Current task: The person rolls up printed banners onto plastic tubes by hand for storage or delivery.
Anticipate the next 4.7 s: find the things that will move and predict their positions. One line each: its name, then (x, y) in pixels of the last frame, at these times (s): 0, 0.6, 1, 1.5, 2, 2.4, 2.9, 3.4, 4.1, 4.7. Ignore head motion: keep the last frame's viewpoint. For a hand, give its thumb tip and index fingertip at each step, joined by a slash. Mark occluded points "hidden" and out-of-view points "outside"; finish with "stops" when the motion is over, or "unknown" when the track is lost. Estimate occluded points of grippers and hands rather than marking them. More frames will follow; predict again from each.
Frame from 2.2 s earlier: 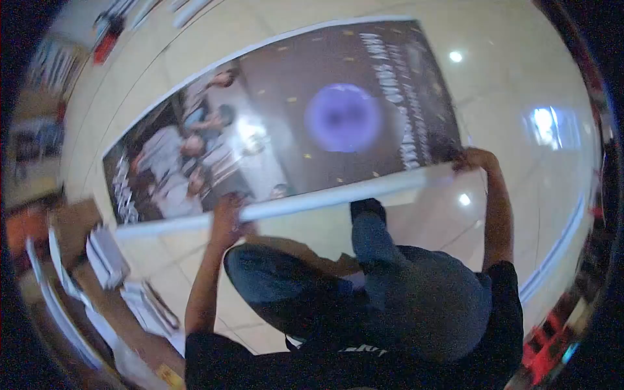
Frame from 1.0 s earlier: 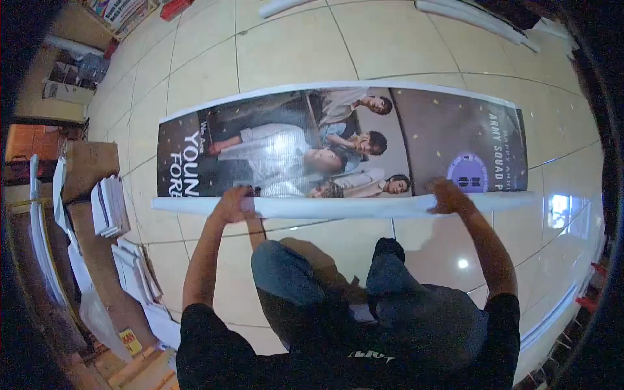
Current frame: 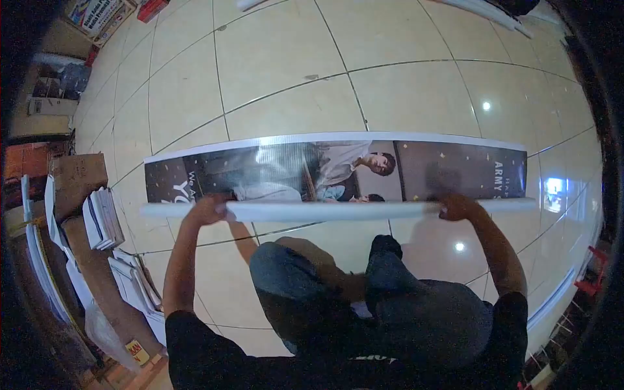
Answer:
brown anniversary banner with purple logo: (339, 177) (333, 160) (324, 160) (406, 179) (524, 138) (544, 141) (556, 131) (565, 126) hidden hidden
black and white ARMY DAY banner: hidden hidden hidden (467, 11) (467, 11) (467, 11) (467, 11) (467, 11) (467, 11) (480, 41)
green Arabic calligraphy banner: hidden hidden hidden outside outside outside outside outside (474, 10) outside
left hand: (228, 217)/(232, 198) (224, 174)/(223, 151) (223, 169)/(224, 147) (239, 223)/(234, 194) (485, 182)/(487, 152) (454, 94)/(456, 79) (490, 52)/(481, 35) (484, 52)/(473, 35) stops
right hand: (437, 217)/(433, 193) (428, 175)/(420, 155) (426, 181)/(426, 158) (479, 177)/(496, 163) (482, 167)/(499, 166) (506, 163)/(512, 162) (511, 178)/(516, 184) (532, 200)/(540, 207) (533, 37)/(537, 31) (497, 47)/(496, 38)

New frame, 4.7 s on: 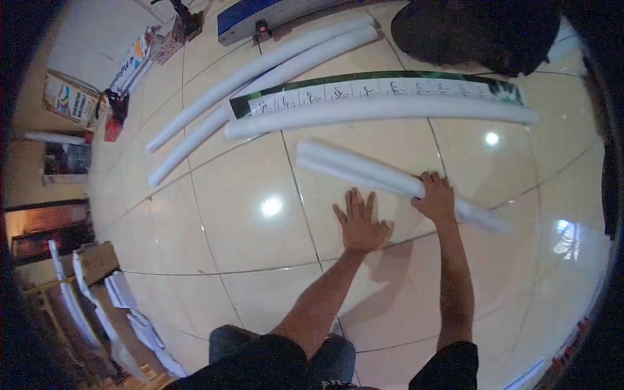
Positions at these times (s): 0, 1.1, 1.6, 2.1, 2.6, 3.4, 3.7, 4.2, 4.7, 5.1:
black and white ARMY DAY banner: (398, 183) (325, 341) outside (244, 385) (304, 384) (335, 364) (302, 366) (315, 365) (316, 368) (322, 365)
left hand: (385, 221)/(369, 195) (265, 340)/(267, 338) outside (206, 381)/(210, 378) (259, 362)/(267, 362) (240, 350)/(239, 341) (226, 353)/(220, 347) (226, 344)/(224, 339) (224, 360)/(224, 356) (223, 354)/(223, 350)
right hand: (416, 201)/(423, 176) (314, 356)/(328, 350) outside outside outside outside/(233, 389) (256, 374)/(252, 361) (244, 368)/(242, 360) (246, 367)/(246, 364) (274, 374)/(274, 371)

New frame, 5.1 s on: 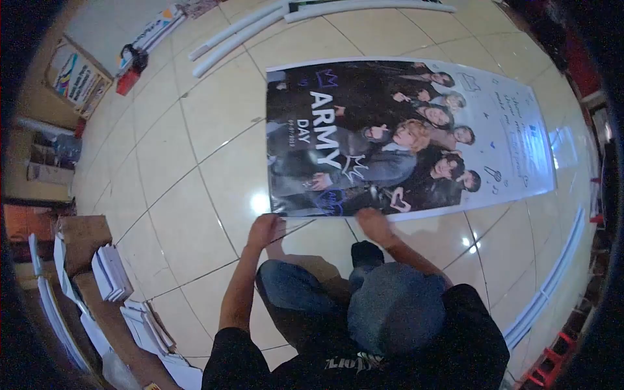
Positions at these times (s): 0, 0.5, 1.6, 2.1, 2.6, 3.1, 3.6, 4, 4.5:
black and white ARMY DAY banner: (409, 136) (429, 138) (449, 132) (347, 120) (273, 114) (302, 115) (297, 105) (311, 116) (315, 113)
left hand: (279, 222)/(277, 218) (268, 193)/(266, 191) (301, 214)/(296, 200) (233, 220)/(232, 214) (295, 197)/(289, 187) (242, 220)/(238, 201) (237, 214)/(233, 198) (242, 204)/(237, 188) (236, 185)/(235, 170)
right hand: (361, 222)/(358, 217) (421, 210)/(420, 200) (427, 207)/(422, 199) (454, 181)/(450, 173) (412, 155)/(404, 133) (446, 144)/(438, 130) (413, 148)/(397, 136) (424, 149)/(413, 136) (408, 144)/(398, 132)

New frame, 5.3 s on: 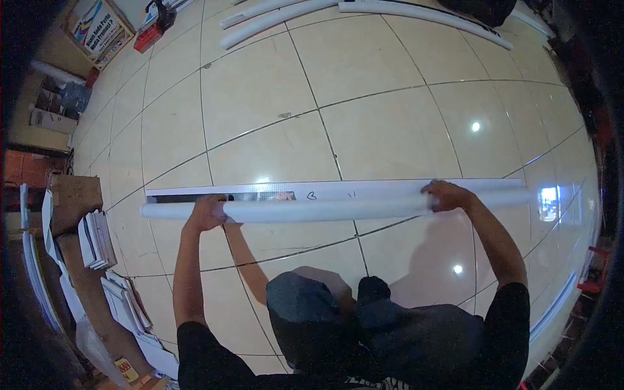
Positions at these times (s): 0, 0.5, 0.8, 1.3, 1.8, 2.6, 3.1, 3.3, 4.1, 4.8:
black and white ARMY DAY banner: (336, 202) (410, 171) (495, 170) (533, 162) (543, 131) (548, 95) (526, 9) hidden hidden hidden
green Arabic calligraphy banner: (429, 14) (429, 14) (429, 14) (429, 14) (429, 14) (429, 14) (432, 31) (422, 47) (420, 146) (400, 211)
left hand: (229, 225)/(229, 202) (244, 229)/(240, 204) (427, 216)/(416, 191) (405, 238)/(406, 221) (404, 146)/(404, 139) (464, 75)/(454, 60) (462, 76)/(451, 62) (465, 72)/(451, 58) (400, 218)/(396, 197) (301, 272)/(279, 259)
right hand: (435, 212)/(425, 192) (488, 176)/(500, 153) (456, 192)/(478, 184) (436, 183)/(453, 175) (486, 201)/(493, 190) (523, 175)/(528, 168) (466, 25)/(463, 13) (460, 44)/(453, 32) (455, 204)/(468, 183) (429, 257)/(439, 236)

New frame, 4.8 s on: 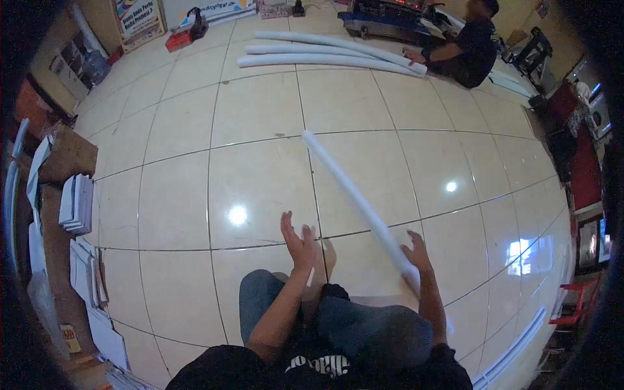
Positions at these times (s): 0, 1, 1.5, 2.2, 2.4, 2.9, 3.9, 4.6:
green Arabic calligraphy banner: (375, 222) (543, 318) (415, 266) (432, 215) (426, 216) (418, 212) (430, 218) (425, 217)
left hand: (306, 226)/(291, 213) (413, 189)/(438, 187) (382, 211)/(389, 211) (365, 233)/(361, 235) (342, 249)/(340, 249) (299, 231)/(297, 214) (296, 243)/(297, 237) (300, 218)/(299, 218)
right hand: (400, 249)/(408, 233) (569, 328)/(575, 305) (455, 333)/(456, 323) (325, 302)/(318, 291) (369, 274)/(385, 260) (420, 287)/(439, 288) (457, 303)/(458, 296) (460, 307)/(456, 303)

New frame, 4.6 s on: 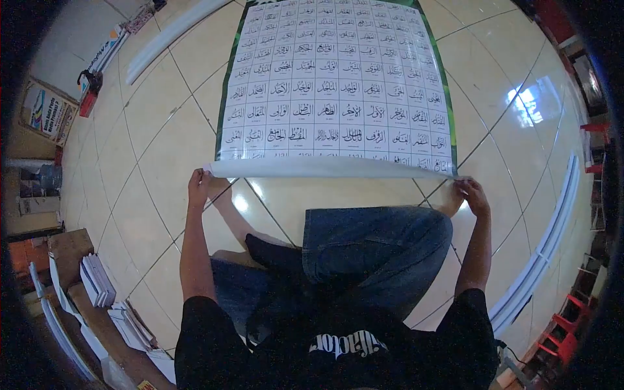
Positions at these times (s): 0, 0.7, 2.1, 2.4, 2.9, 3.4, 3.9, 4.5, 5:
green Arabic calligraphy banner: (333, 88) (341, 59) (336, 64) (339, 57) (352, 75) (348, 84) (348, 93) (348, 95) (337, 72)
left hand: (207, 172)/(208, 172) (270, 137)/(261, 105) (243, 134)/(244, 117) (263, 128)/(270, 103) (283, 151)/(292, 129) (282, 150)/(290, 138) (284, 149)/(297, 128) (284, 121)/(289, 104) (226, 80)/(217, 80)
right hand: (463, 182)/(458, 178) (404, 167)/(392, 131) (428, 145)/(418, 125) (404, 139)/(397, 115) (412, 163)/(405, 139) (405, 161)/(393, 140) (393, 149)/(381, 124) (397, 137)/(385, 114) (385, 102)/(374, 78)

